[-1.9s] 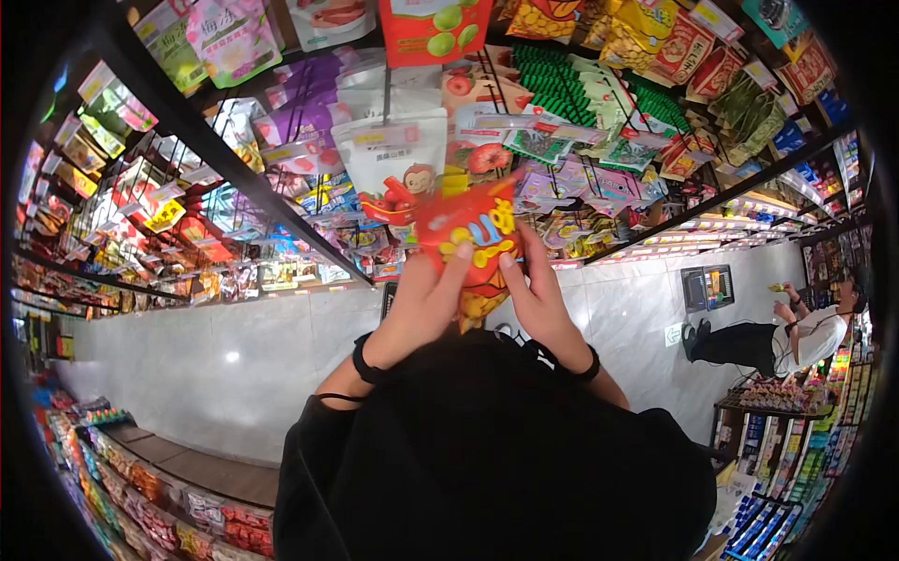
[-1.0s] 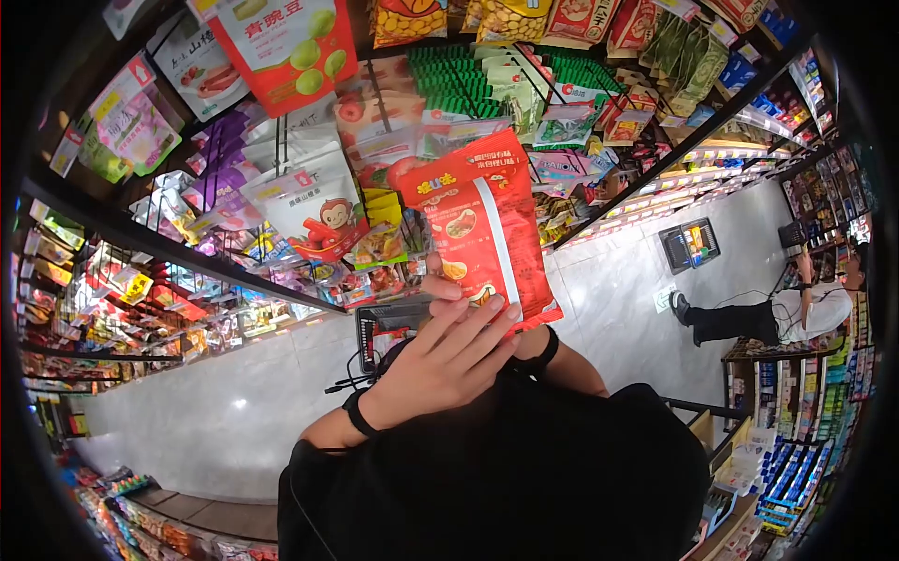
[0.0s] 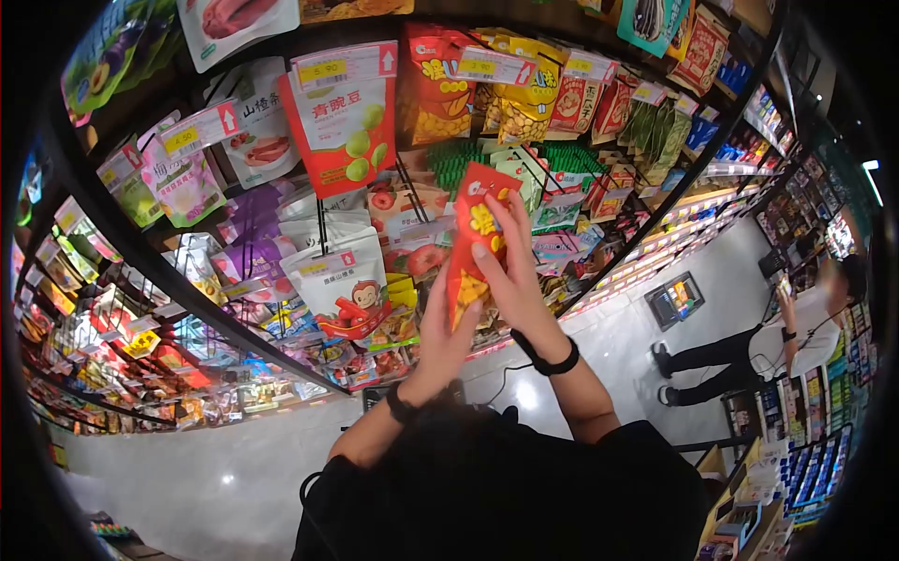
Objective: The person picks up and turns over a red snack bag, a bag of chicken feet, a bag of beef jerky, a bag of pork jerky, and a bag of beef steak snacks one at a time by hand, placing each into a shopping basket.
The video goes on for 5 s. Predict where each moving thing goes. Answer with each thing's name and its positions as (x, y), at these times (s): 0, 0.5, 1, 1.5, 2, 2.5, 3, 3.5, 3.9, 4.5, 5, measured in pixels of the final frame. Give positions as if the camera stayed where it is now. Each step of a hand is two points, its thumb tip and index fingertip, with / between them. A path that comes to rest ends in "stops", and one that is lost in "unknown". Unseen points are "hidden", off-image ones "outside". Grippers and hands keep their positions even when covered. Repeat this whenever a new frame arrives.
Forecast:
red snack bag: (478, 241) (459, 149) (464, 143) (462, 127) (462, 124) (465, 114) (469, 113) (463, 127) (464, 125) (471, 116) (487, 125)
left hand: (481, 306)/(454, 259) (465, 201)/(446, 162) (463, 180)/(449, 141) (465, 171)/(449, 131) (468, 174)/(448, 138) (469, 176)/(446, 140) (476, 167)/(462, 133) (471, 178)/(448, 131) (461, 75)/(471, 83) (466, 63)/(464, 85) (492, 79)/(487, 65)
right hand: (477, 248)/(495, 197) (451, 146)/(470, 95) (456, 130)/(489, 85) (449, 118)/(479, 77) (450, 127)/(476, 79) (448, 128)/(480, 82) (455, 116)/(486, 82) (455, 130)/(486, 86) (448, 130)/(472, 78) (448, 121)/(475, 74) (454, 118)/(474, 84)

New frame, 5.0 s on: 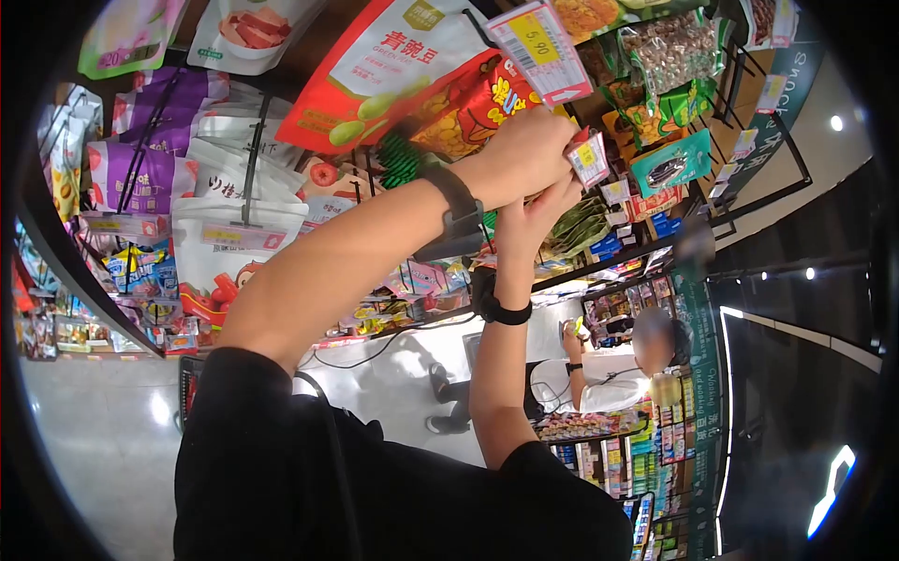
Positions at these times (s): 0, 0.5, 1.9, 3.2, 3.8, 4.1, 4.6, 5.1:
red snack bag: (534, 194) (530, 181) (506, 117) (485, 148) stops
red snack bag: hidden hidden hidden hidden hidden (192, 403) (188, 409) (221, 414)
left hand: (570, 161)/(567, 140) (580, 155)/(580, 146) (495, 221)/(496, 186) (248, 505)/(236, 495) (266, 525)/(264, 514) stops
right hand: (514, 167)/(553, 151) (520, 179)/(582, 166) (488, 110)/(543, 93) (262, 445)/(259, 439) (190, 404)/(188, 399) (194, 401)/(194, 396) (196, 407)/(194, 405) (231, 418)/(235, 415)

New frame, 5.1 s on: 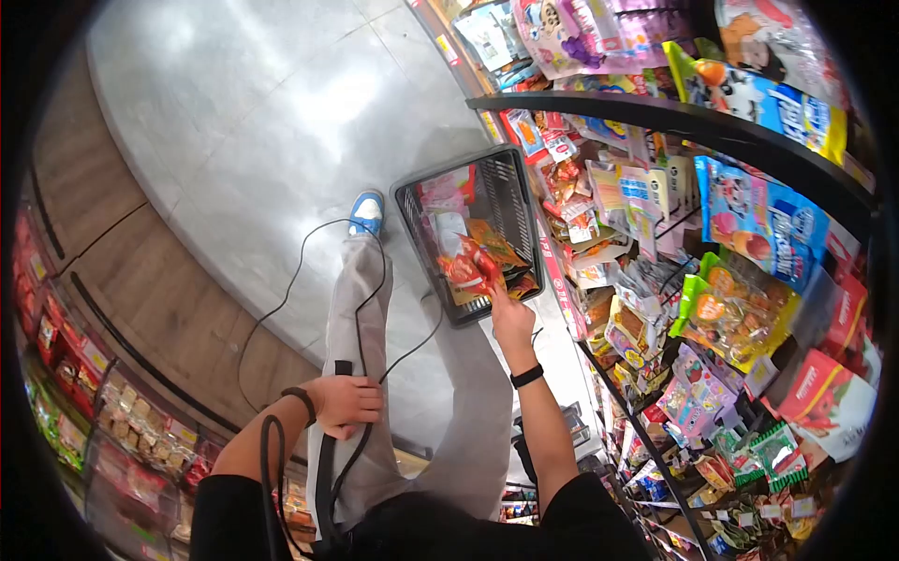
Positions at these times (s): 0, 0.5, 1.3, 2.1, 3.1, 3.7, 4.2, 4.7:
red snack bag: (485, 266) (528, 520) hidden hidden hidden hidden hidden hidden
left hand: (350, 429)/(377, 419) (381, 413)/(404, 394) unknown
right hand: (493, 292)/(498, 293) (554, 511)/(556, 500) outside unknown

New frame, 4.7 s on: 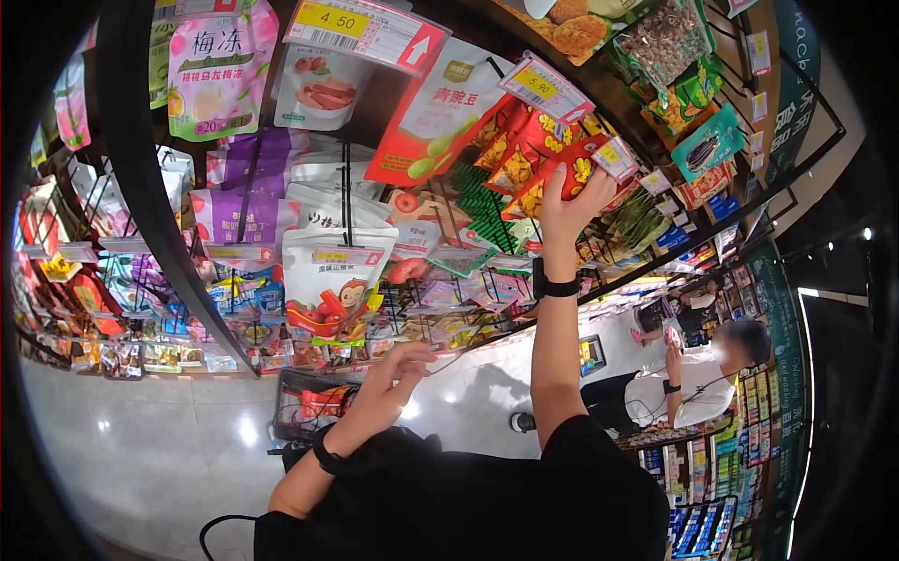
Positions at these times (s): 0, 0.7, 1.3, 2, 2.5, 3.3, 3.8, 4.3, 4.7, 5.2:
red snack bag: (553, 182) (556, 185) (562, 185) (564, 184) (554, 179) (537, 155) (546, 170) stops
left hand: (419, 371)/(428, 350) (320, 364)/(332, 352) (336, 377)/(348, 374) (332, 374)/(345, 375) (333, 374)/(347, 376) (352, 389)/(364, 387) (367, 428)/(360, 420) (378, 508)/(372, 502) (369, 520)/(374, 510) (362, 513)/(364, 503)
right hand: (560, 167)/(596, 155) (561, 167)/(596, 158) (560, 163)/(598, 157) (564, 164)/(603, 151) (553, 159)/(597, 136) (531, 148)/(566, 121) (457, 395)/(436, 375) (346, 428)/(342, 417) (306, 400)/(295, 390) (329, 418)/(331, 416)

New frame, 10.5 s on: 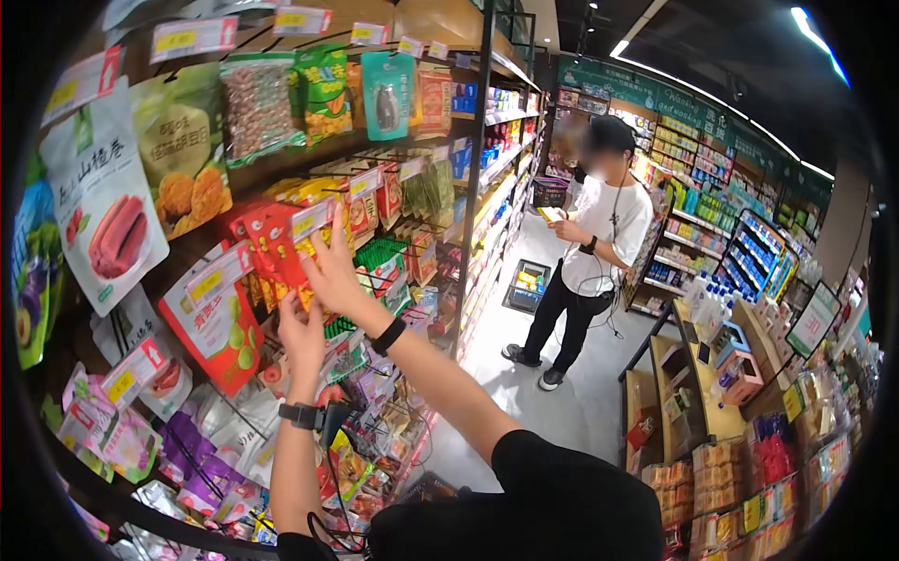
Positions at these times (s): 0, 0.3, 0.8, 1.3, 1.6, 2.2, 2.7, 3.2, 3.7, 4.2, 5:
left hand: (312, 301)/(296, 291) (304, 308)/(290, 295) (304, 306)/(291, 293) (307, 302)/(293, 289) (308, 306)/(294, 294) (307, 302)/(292, 290) (310, 303)/(294, 291) (311, 301)/(298, 288) (309, 304)/(296, 292) (314, 334)/(307, 321) (346, 532)/(346, 528)
right hand: (304, 256)/(310, 222) (298, 263)/(305, 232) (297, 261)/(305, 236) (305, 256)/(311, 233) (306, 261)/(314, 233) (302, 260)/(310, 241) (302, 263)/(311, 239) (299, 260)/(307, 243) (297, 264)/(301, 243) (275, 267)/(275, 229) (286, 276)/(288, 244)

